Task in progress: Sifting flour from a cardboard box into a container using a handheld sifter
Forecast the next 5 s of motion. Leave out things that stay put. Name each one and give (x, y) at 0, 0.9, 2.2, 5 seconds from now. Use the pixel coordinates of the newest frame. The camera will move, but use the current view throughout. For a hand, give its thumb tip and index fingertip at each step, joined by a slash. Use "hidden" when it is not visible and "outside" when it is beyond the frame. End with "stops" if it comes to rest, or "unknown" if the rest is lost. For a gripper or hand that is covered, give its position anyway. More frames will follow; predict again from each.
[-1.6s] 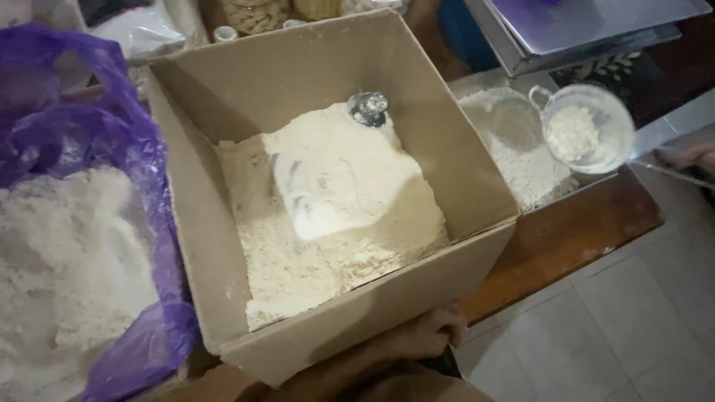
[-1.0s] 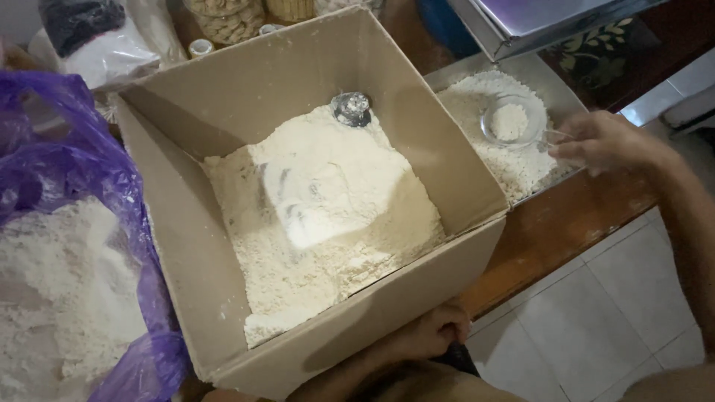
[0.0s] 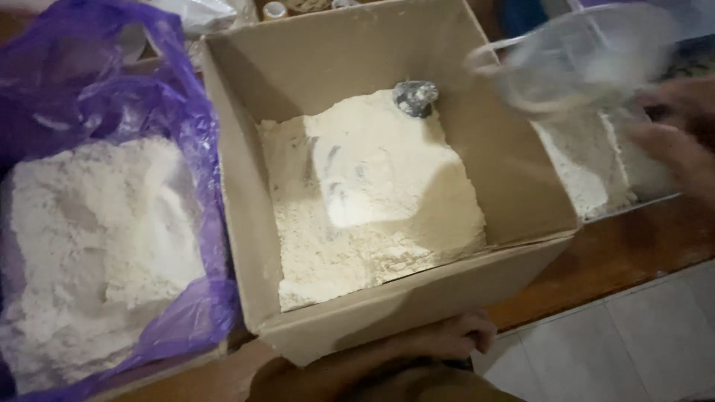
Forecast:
small metal mesh sifter: (581, 65) (303, 116) (333, 201) (90, 159)
right hand: (595, 127)/(602, 98) (353, 120)/(344, 115) (388, 197)/(395, 195) (190, 159)/(190, 156)

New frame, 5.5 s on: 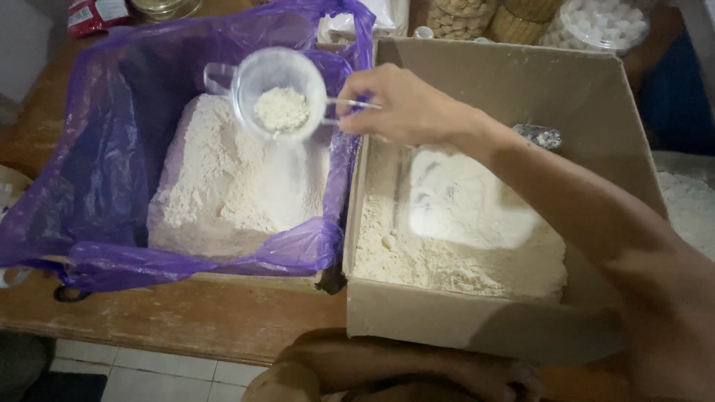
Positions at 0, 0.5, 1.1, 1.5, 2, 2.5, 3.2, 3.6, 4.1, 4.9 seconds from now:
small metal mesh sifter: (280, 95) (283, 131) (278, 99) (276, 102) (499, 73) outside (709, 170) (536, 172) (537, 256) (450, 200)
right hand: (342, 136)/(341, 133) (345, 141)/(341, 137) (344, 141)/(346, 141) (338, 134)/(344, 135) (575, 138)/(570, 135) outside outside (573, 190)/(592, 198) (614, 249)/(577, 243) (506, 202)/(492, 195)

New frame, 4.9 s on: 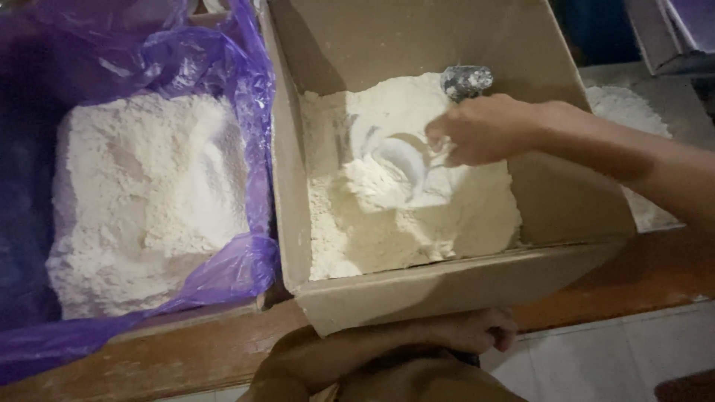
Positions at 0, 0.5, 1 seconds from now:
small metal mesh sifter: (395, 168) (375, 168) (372, 159)
right hand: (451, 158)/(436, 153) (425, 148)/(415, 151) (426, 153)/(423, 145)

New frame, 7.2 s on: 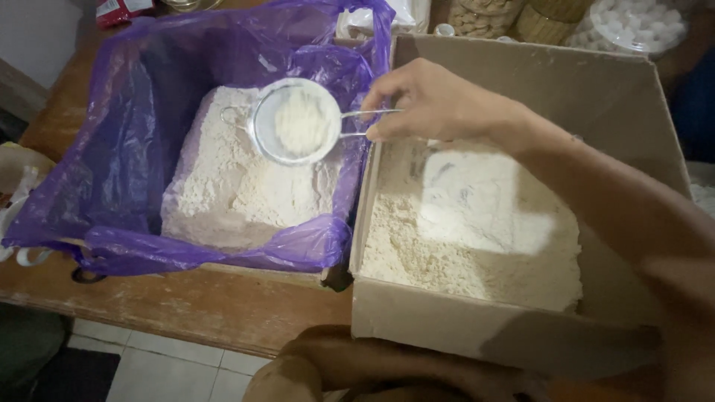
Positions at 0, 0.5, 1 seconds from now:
small metal mesh sifter: (297, 122) (299, 110) (303, 87)

